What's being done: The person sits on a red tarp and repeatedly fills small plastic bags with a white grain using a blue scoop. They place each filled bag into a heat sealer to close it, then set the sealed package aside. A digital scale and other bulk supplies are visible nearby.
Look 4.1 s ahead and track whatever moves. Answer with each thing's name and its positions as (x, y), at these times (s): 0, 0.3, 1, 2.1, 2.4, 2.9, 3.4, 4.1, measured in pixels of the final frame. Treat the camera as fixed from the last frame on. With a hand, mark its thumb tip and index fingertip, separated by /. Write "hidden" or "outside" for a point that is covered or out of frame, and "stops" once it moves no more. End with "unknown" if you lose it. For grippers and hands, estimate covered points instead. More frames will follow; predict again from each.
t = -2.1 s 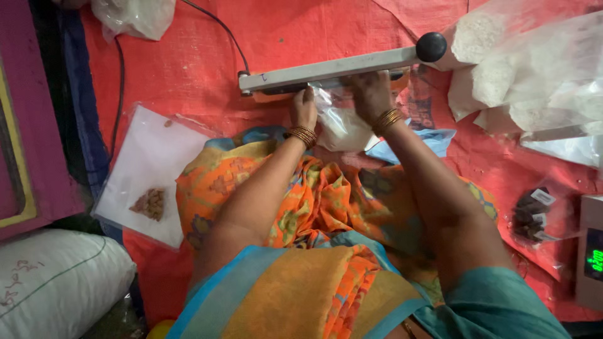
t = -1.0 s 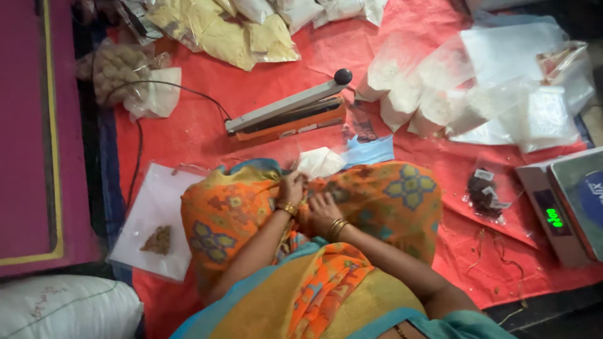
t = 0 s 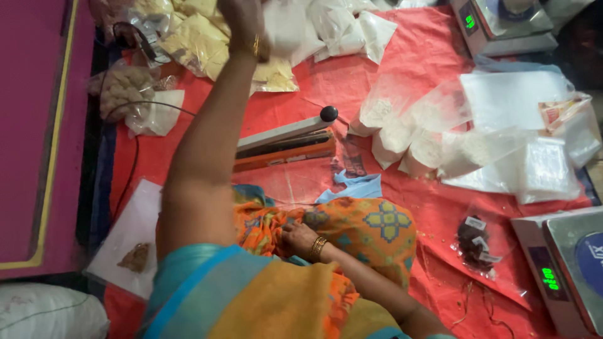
clear bag of white grain: (394, 138) (394, 138) (394, 138) (386, 140) (362, 139) (289, 175) stops
light blue cloth: (354, 187) (354, 187) (354, 187) (354, 187) (354, 187) (354, 187) (358, 185) (323, 168)
left hand: (264, 42)/(270, 44) (269, 43)/(270, 49) (291, 191)/(293, 192) (292, 225)/(291, 221) (295, 223)/(294, 220) (287, 225)/(291, 219) (288, 228)/(289, 224) (299, 219)/(299, 203)
right hand: (282, 249)/(286, 243) (283, 247)/(283, 241) (282, 249)/(281, 242) (404, 125)/(403, 126) (393, 129)/(384, 128) (328, 160)/(319, 155) (378, 189)/(386, 185) (349, 174)/(342, 172)

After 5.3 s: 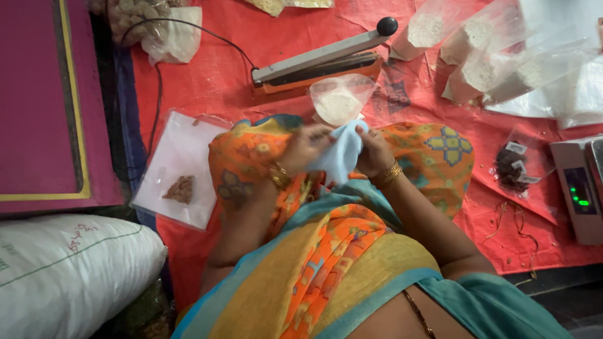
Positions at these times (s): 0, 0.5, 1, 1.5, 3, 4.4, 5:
clear bag of white grain: (338, 103) (338, 103) (330, 119) (325, 120) (347, 104) (335, 107) (333, 104)
light blue cloth: (341, 153) (363, 115) (366, 90) (365, 113) (380, 76) (350, 106) (347, 105)
left hand: (335, 139)/(340, 133) (344, 135)/(345, 131) (313, 103)/(316, 96) (315, 107)/(312, 101) (343, 74)/(341, 76) (329, 85)/(327, 87) (318, 112)/(317, 115)
right hand: (359, 132)/(347, 132) (371, 112)/(364, 94) (319, 107)/(329, 96) (325, 115)/(328, 114) (366, 107)/(366, 108) (337, 124)/(336, 126) (348, 119)/(349, 118)

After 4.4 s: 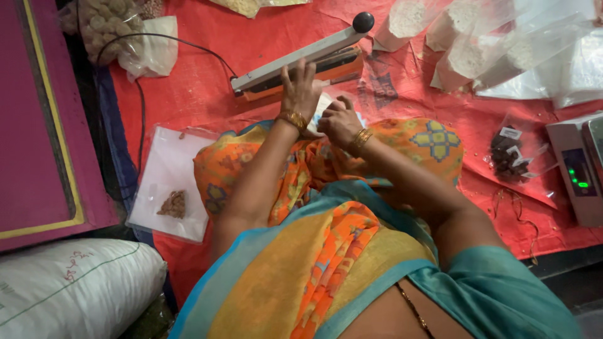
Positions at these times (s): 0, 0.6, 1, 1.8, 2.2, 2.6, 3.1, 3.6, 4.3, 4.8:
light blue cloth: (332, 115) (329, 114) (354, 105) (341, 119) (326, 107) (341, 105) (327, 113) (347, 101) (366, 83) (387, 95)
left hand: (313, 90)/(311, 91) (303, 118)/(302, 122) (313, 80)/(316, 80) (297, 118)/(295, 120) (286, 110)/(284, 113) (306, 74)/(305, 79) (306, 116)/(306, 118) (306, 114)/(304, 112) (305, 119)/(296, 98) (305, 109)/(308, 104)
right hand: (323, 129)/(323, 131) (335, 123)/(336, 122) (354, 116)/(354, 119) (312, 136)/(310, 136) (332, 117)/(334, 118) (338, 120)/(337, 125) (320, 122)/(323, 122) (355, 110)/(354, 109) (363, 105)/(365, 88) (341, 108)/(342, 109)

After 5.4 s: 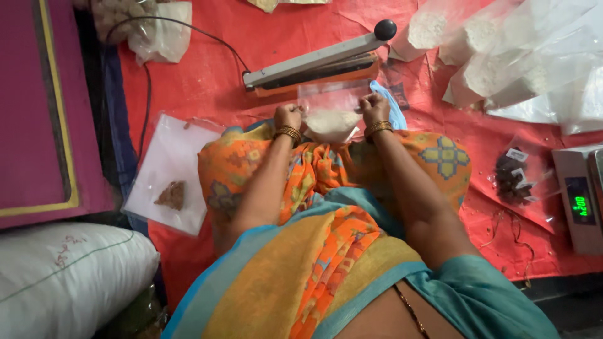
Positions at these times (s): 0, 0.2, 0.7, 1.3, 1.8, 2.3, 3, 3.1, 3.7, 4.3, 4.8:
clear bag of white grain: (331, 119) (333, 120) (338, 110) (338, 108) (340, 102) (339, 105) (337, 106) (338, 105) (341, 103) (336, 104) (341, 102)
left hand: (297, 108)/(301, 109) (302, 100)/(303, 102) (313, 94)/(312, 103) (306, 89)/(311, 96) (304, 86)/(312, 92) (301, 83)/(307, 90) (303, 82)/(308, 92) (303, 82)/(308, 91) (308, 84)/(315, 89) stops
right hand: (362, 98)/(361, 100) (362, 93)/(363, 95) (367, 82)/(369, 83) (366, 65)/(367, 67) (389, 17)/(388, 15) (381, 26)/(381, 21) (379, 27)/(378, 25) (379, 27)/(379, 25) (404, 25)/(399, 20) (347, 71)/(343, 62) (413, 21)/(412, 7)

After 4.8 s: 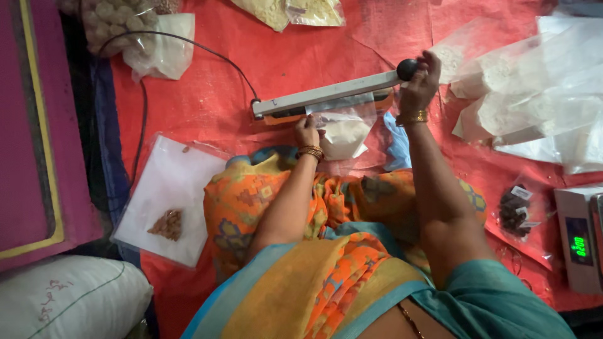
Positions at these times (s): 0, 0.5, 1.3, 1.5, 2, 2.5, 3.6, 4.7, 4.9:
clear bag of white grain: (345, 133) (343, 138) (343, 136) (345, 150) (387, 215) (372, 189) hidden hidden hidden
clear bag of white grain: (450, 62) (450, 62) (450, 62) (450, 62) (450, 62) (450, 62) (450, 62) (422, 75) (428, 94)
left hand: (311, 113)/(318, 117) (309, 113)/(313, 116) (319, 131)/(323, 131) (325, 143)/(328, 143) (374, 198)/(386, 201) (315, 147)/(316, 140) (291, 144)/(292, 143) stops
right hand: (422, 69)/(422, 56) (392, 66)/(392, 59) (373, 127)/(382, 117) (390, 130)/(388, 122) (364, 195)/(355, 192) (382, 154)/(366, 147) (430, 139)/(429, 135) (439, 58)/(439, 61) (451, 67)/(446, 66)

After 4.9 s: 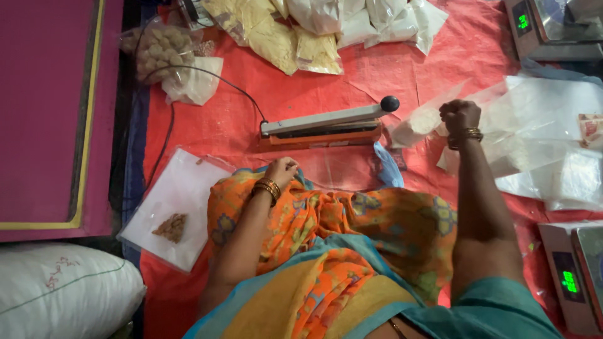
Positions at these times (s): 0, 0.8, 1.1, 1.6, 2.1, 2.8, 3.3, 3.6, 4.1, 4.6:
clear bag of white grain: (420, 122) (322, 178) (338, 161) stops
light blue cloth: (387, 167) (387, 167) (387, 167) (383, 164) (375, 154) (330, 167) (323, 191) (322, 191) (332, 186) (345, 189)
left hand: (295, 166)/(297, 165) (296, 168)/(298, 168) (296, 168)/(297, 168) (293, 167)/(294, 167) (294, 164)/(294, 164) (334, 182)/(328, 166) (295, 145)/(296, 149) (279, 139)/(281, 142) (281, 137)/(274, 123) (343, 182)/(341, 189)
right hand: (444, 106)/(439, 105) (364, 155)/(357, 155) (380, 148)/(379, 131) (378, 171)/(398, 142) (373, 150)/(374, 153) (338, 186)/(334, 181) (348, 203)/(345, 202) (352, 207)/(348, 206) (356, 197)/(350, 193) (364, 195)/(354, 168)

